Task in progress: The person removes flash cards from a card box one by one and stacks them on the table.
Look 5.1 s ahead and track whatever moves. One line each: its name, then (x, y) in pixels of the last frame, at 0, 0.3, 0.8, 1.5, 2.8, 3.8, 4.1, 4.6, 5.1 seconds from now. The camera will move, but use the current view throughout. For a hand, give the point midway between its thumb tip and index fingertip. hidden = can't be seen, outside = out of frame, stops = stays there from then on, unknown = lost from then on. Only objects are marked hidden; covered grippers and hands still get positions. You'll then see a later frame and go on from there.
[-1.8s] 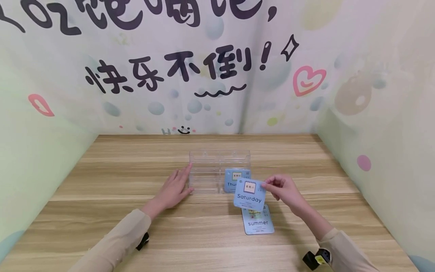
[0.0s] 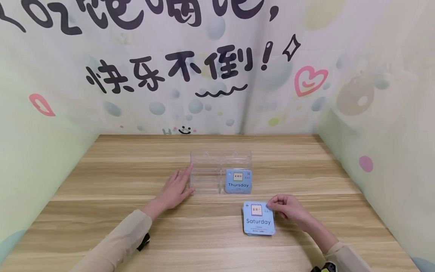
right hand: (266, 206) (266, 206) (265, 207) (265, 208) (267, 205) (260, 192) (257, 189) (254, 184) (253, 178)

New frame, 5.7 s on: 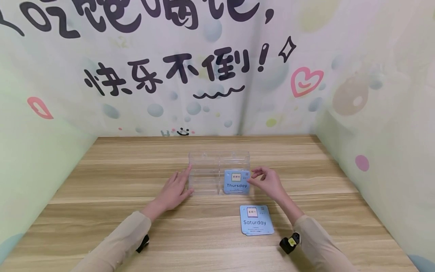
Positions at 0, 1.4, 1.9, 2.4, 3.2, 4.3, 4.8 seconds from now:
blue Thursday flash card: (237, 181) (237, 181) (238, 177) (240, 174) (244, 186) (249, 199) (251, 205)
right hand: (248, 175) (246, 173) (249, 169) (252, 167) (256, 176) (259, 188) (261, 194)

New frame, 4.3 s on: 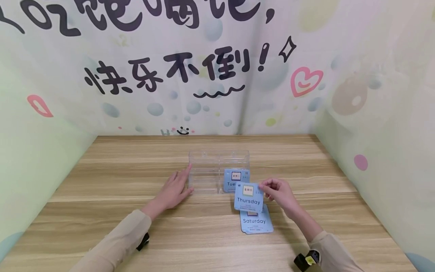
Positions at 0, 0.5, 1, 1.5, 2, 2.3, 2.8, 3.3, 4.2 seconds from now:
blue Thursday flash card: (249, 197) (251, 203) (253, 208) (255, 216) stops
right hand: (259, 187) (260, 193) (262, 197) (263, 202) (263, 203) (263, 204) (263, 205) (263, 206) (266, 203)

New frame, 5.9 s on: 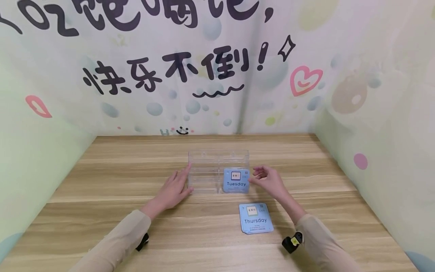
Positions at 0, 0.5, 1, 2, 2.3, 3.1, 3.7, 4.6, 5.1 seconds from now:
blue Tuesday flash card: (236, 181) (236, 181) (236, 180) (238, 177) (238, 175) (241, 179) (242, 190) (255, 207) (256, 214)
right hand: (251, 174) (245, 173) (244, 173) (248, 170) (249, 168) (253, 171) (254, 181) (264, 196) (264, 202)

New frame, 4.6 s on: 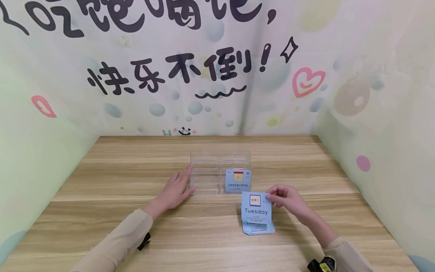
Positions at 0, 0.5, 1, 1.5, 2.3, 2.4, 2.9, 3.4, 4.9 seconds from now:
blue Tuesday flash card: (256, 208) (257, 215) (257, 216) (257, 217) stops
right hand: (265, 197) (266, 203) (265, 204) (264, 204) (262, 205) (263, 206) (263, 207) (267, 205) (250, 179)

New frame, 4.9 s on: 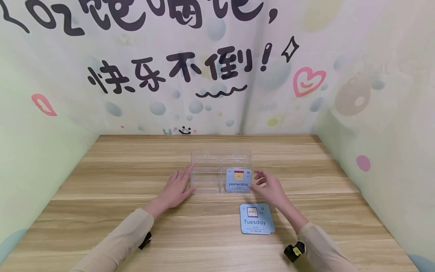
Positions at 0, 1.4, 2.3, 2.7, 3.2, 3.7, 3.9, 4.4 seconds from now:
blue yesterday flash card: (239, 181) (239, 180) (238, 180) (240, 178) (242, 174) (245, 177) (246, 181) (250, 189)
right hand: (251, 179) (248, 173) (247, 173) (250, 171) (254, 169) (258, 172) (258, 175) (261, 182)

